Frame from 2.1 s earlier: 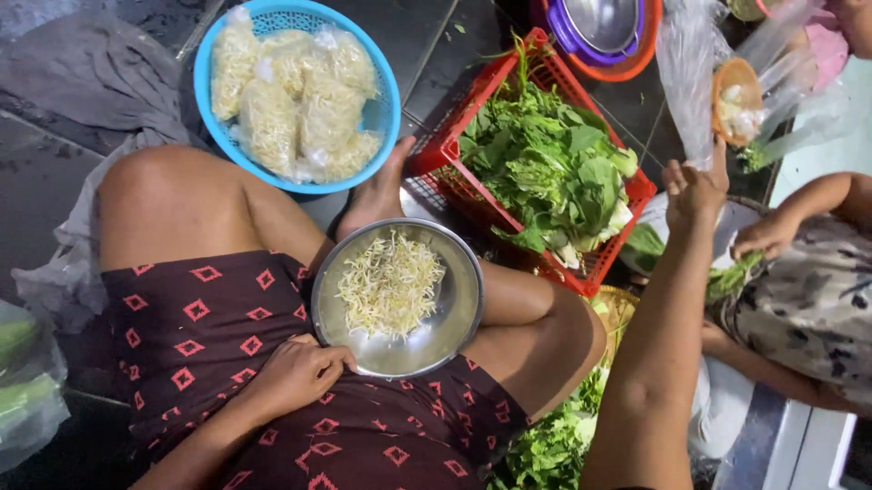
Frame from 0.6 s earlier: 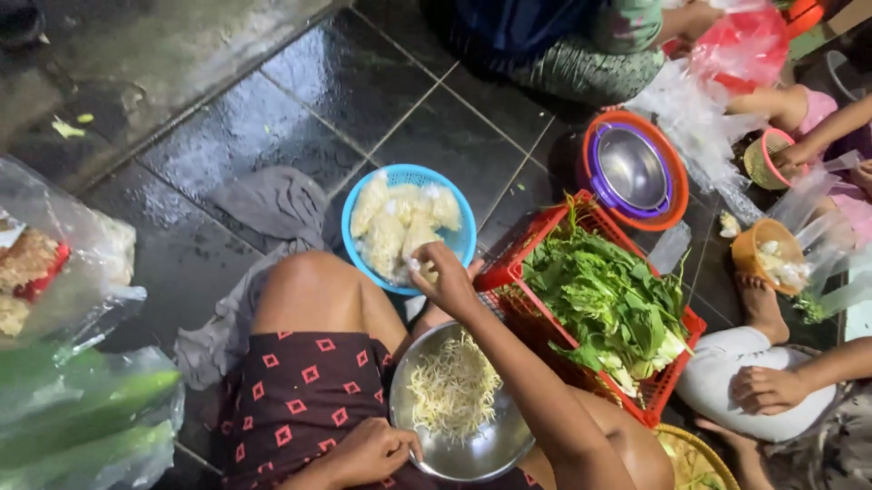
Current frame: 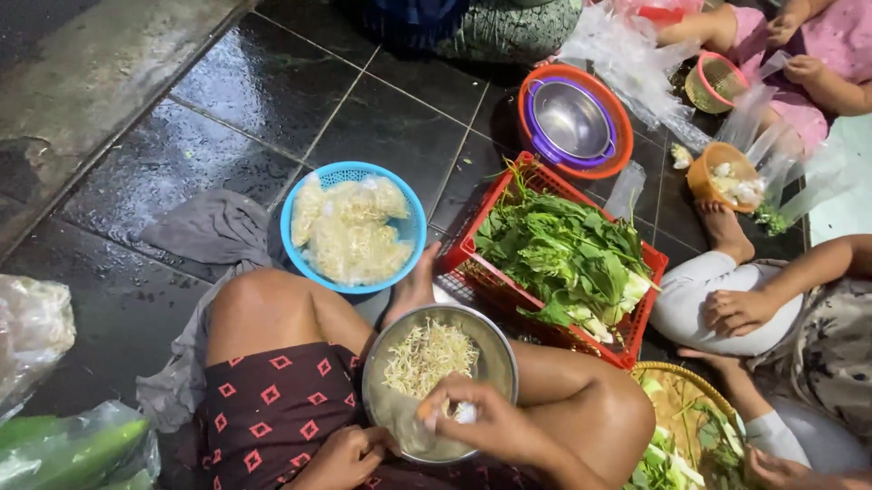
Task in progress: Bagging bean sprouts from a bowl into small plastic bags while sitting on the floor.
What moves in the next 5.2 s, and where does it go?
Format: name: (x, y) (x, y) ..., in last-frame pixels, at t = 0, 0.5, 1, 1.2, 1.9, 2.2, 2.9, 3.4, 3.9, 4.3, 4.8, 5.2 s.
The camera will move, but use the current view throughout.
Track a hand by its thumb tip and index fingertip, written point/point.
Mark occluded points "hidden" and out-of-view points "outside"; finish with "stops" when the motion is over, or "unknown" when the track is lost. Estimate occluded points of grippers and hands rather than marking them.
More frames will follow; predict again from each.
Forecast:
small clear bean sprout bag: (406, 415) (405, 437) (386, 443) (392, 461) (417, 482) outside (491, 476) (504, 422) (507, 424) (522, 426) (554, 465) (497, 386)
left hand: (377, 454)/(393, 455) (374, 468)/(379, 440) (373, 479)/(386, 452) (373, 483)/(386, 466) outside outside (377, 471)/(380, 481) (368, 428)/(354, 450) (387, 450)/(370, 469) (387, 451)/(378, 466) (353, 418)/(339, 429) (352, 408)/(350, 408)
right hand: (432, 426)/(424, 424) (409, 464)/(401, 451) (398, 465)/(386, 459) (404, 460)/(403, 461) (458, 433)/(466, 434) outside/(428, 403) outside/(530, 455) (593, 422)/(588, 404) (599, 412)/(589, 405) (617, 419)/(615, 413) outside (566, 401)/(576, 399)

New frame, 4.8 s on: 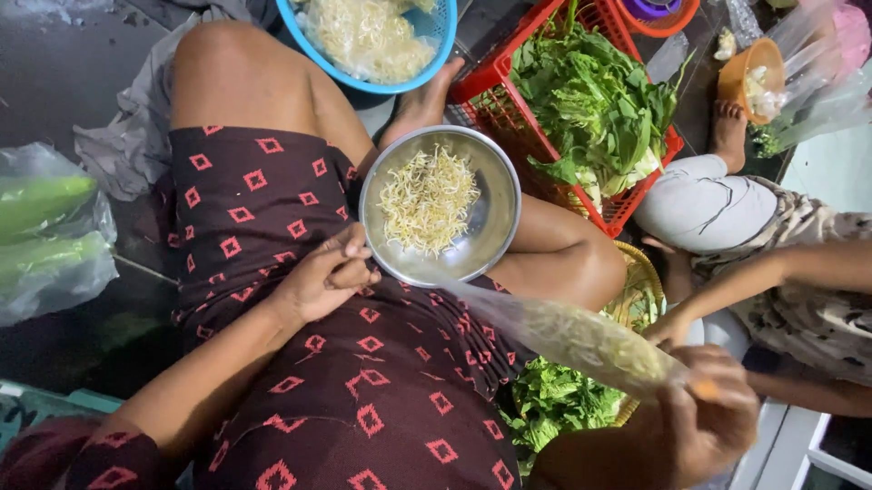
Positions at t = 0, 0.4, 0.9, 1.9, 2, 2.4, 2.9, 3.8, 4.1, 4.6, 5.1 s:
small clear bean sprout bag: (572, 338) (549, 253) (570, 256) (572, 225) (587, 225) (581, 222) (605, 224) (625, 208) (645, 198) (642, 174) (764, 121)
left hand: (361, 249)/(346, 256) (356, 239)/(355, 239) (358, 236)/(368, 222) (359, 243)/(366, 199) (359, 240)/(363, 197) (361, 243)/(370, 207) stops
right hand: (671, 390)/(698, 388) (617, 283)/(632, 284) (638, 278)/(659, 292) (673, 251)/(695, 253) (703, 246)/(720, 252) (683, 232)/(699, 234) (708, 225)/(730, 236) (730, 210)/(749, 223) (752, 207)/(777, 223) (784, 148)/(804, 136) outside

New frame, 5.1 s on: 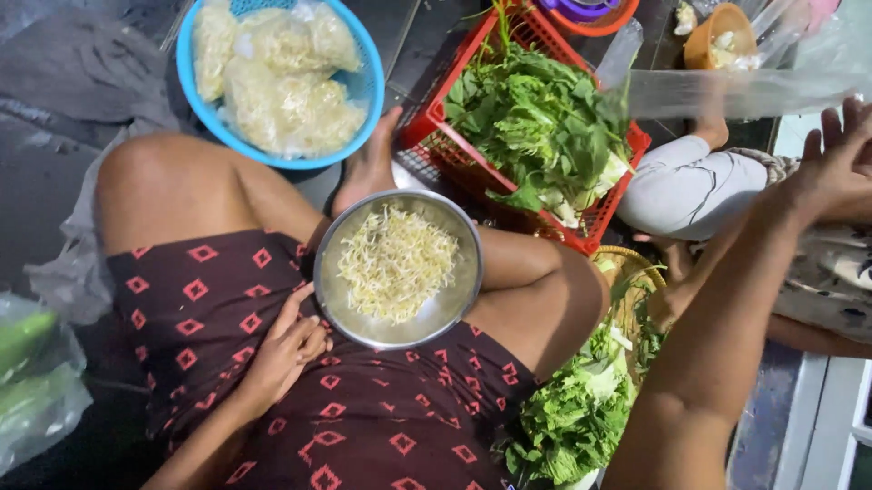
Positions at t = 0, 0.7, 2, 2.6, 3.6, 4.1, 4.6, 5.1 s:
small clear bean sprout bag: (722, 93) outside (674, 47) stops
small clear bean sprout bag: (331, 38) (331, 38) (350, 196) (342, 379) (356, 385) (446, 411) (495, 387) (504, 356)
left hand: (314, 322)/(321, 285) (321, 334)/(317, 293) (319, 355)/(309, 296) (332, 385)/(348, 345) (340, 402)/(352, 384) (353, 380)/(361, 361) (364, 374)/(364, 371) (368, 390)/(365, 386)
right hand: (867, 115)/(860, 102) (683, 68)/(698, 44) (382, 203)/(369, 167) (354, 421)/(320, 397) (371, 471)/(347, 376) (480, 436)/(468, 393) (545, 385)/(547, 349) (580, 346)/(566, 323)

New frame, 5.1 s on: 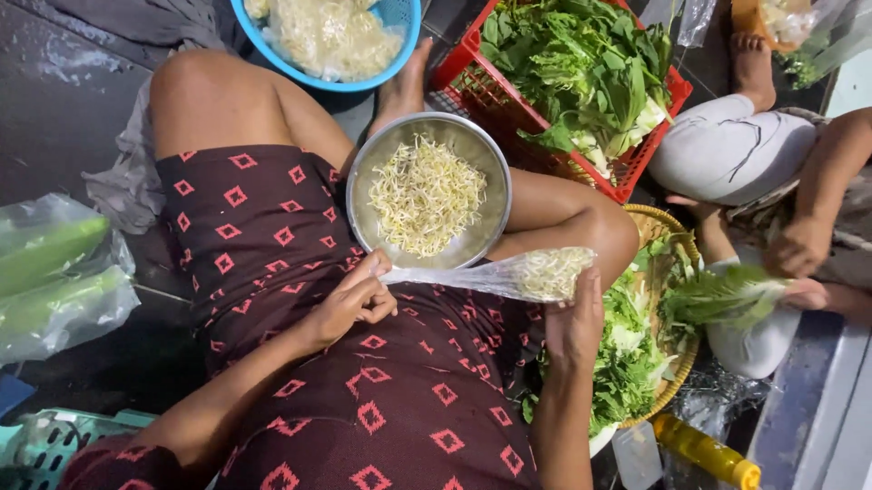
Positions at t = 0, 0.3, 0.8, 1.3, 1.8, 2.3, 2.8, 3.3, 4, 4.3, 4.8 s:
small clear bean sprout bag: (518, 275) (527, 262) (519, 256) (508, 232) (490, 213) (485, 184) (494, 190) (506, 182) (504, 176) (510, 164) (606, 163)
left hand: (385, 285)/(382, 279) (384, 280)/(384, 273) (383, 283)/(392, 250) (389, 278)/(396, 219) (382, 267)/(376, 216) (384, 273)/(375, 218) (377, 265)/(368, 228) (383, 274)/(384, 231) (376, 275)/(379, 242) (373, 269)/(387, 242) (369, 265)/(383, 241)
right hand: (595, 274)/(583, 256) (597, 259)/(597, 260) (569, 257)/(580, 259) (562, 252)/(575, 253) (529, 242)/(544, 240) (535, 211)/(545, 206) (546, 220)/(555, 213) (572, 218)/(585, 218) (577, 191)/(599, 189) (589, 182)/(605, 183) (711, 133)/(740, 96)

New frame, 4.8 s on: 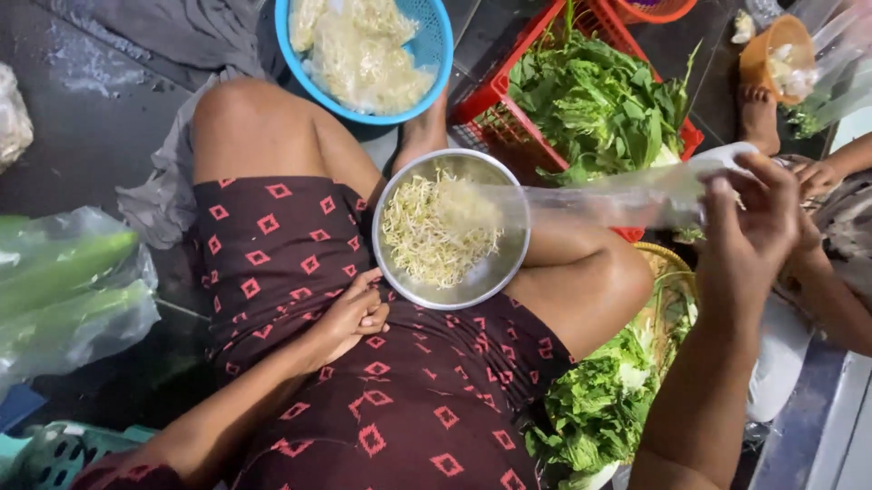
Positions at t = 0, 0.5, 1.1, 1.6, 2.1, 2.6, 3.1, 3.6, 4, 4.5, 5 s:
small clear bean sprout bag: (606, 199) (800, 51) (738, 75) stops
small clear bean sprout bag: (335, 61) (335, 61) (335, 61) (335, 61) (388, 94) (436, 290) (431, 287) (425, 294) (433, 307) (439, 294) (437, 284)
left hand: (378, 295)/(392, 271) (373, 292)/(385, 271) (377, 303)/(388, 290) (379, 310)/(390, 290) (386, 304)/(395, 281) (389, 300)/(387, 263) (403, 294)/(396, 243) (412, 277)/(418, 269) (423, 285)/(425, 284) (422, 294)/(431, 264) (415, 306)/(422, 293)
right hand: (717, 188)/(744, 156) outside (576, 61)/(574, 35) (311, 45)/outside (426, 112)/(428, 88) (444, 301)/(444, 289) (453, 329)/(437, 313) (443, 334)/(442, 319) (457, 341)/(453, 329) (455, 322)/(459, 310) (446, 328)/(458, 280)

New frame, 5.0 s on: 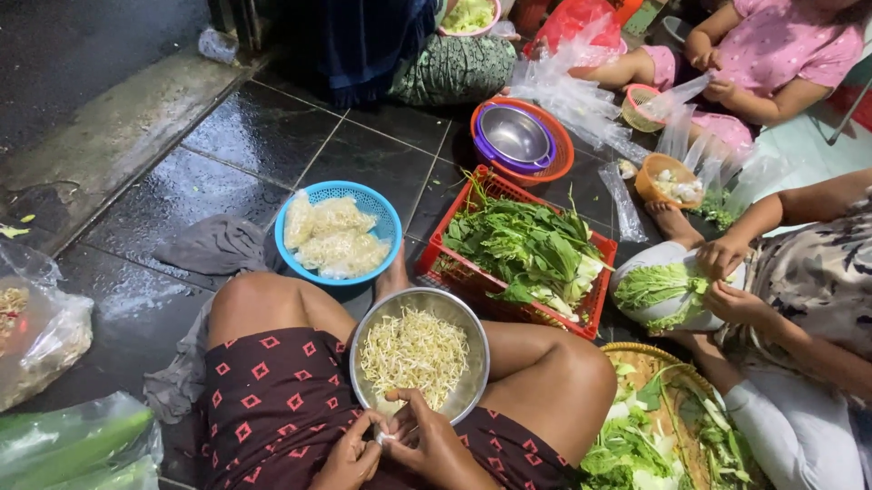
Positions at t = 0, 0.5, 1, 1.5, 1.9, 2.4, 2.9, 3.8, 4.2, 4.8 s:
small clear bean sprout bag: (386, 412) (391, 425) (395, 426) (409, 427) (393, 446) (413, 434) (424, 443) (448, 468) (454, 448) (461, 450)
left hand: (382, 450)/(385, 433) (386, 461)/(384, 448) (388, 464)/(391, 422) (390, 456)/(386, 445) (410, 465)/(415, 451) (403, 468)/(414, 471) (405, 467)/(417, 474) (406, 449)/(405, 469) (405, 430)/(406, 441) (404, 454)/(408, 451)
right hand: (386, 445)/(389, 395) (392, 456)/(385, 410) (390, 461)/(390, 426) (426, 427)/(441, 403) (398, 459)/(379, 422) (412, 437)/(405, 406) (454, 409)/(431, 408) outside/(458, 456) (494, 459)/(478, 424) (500, 443)/(480, 428)

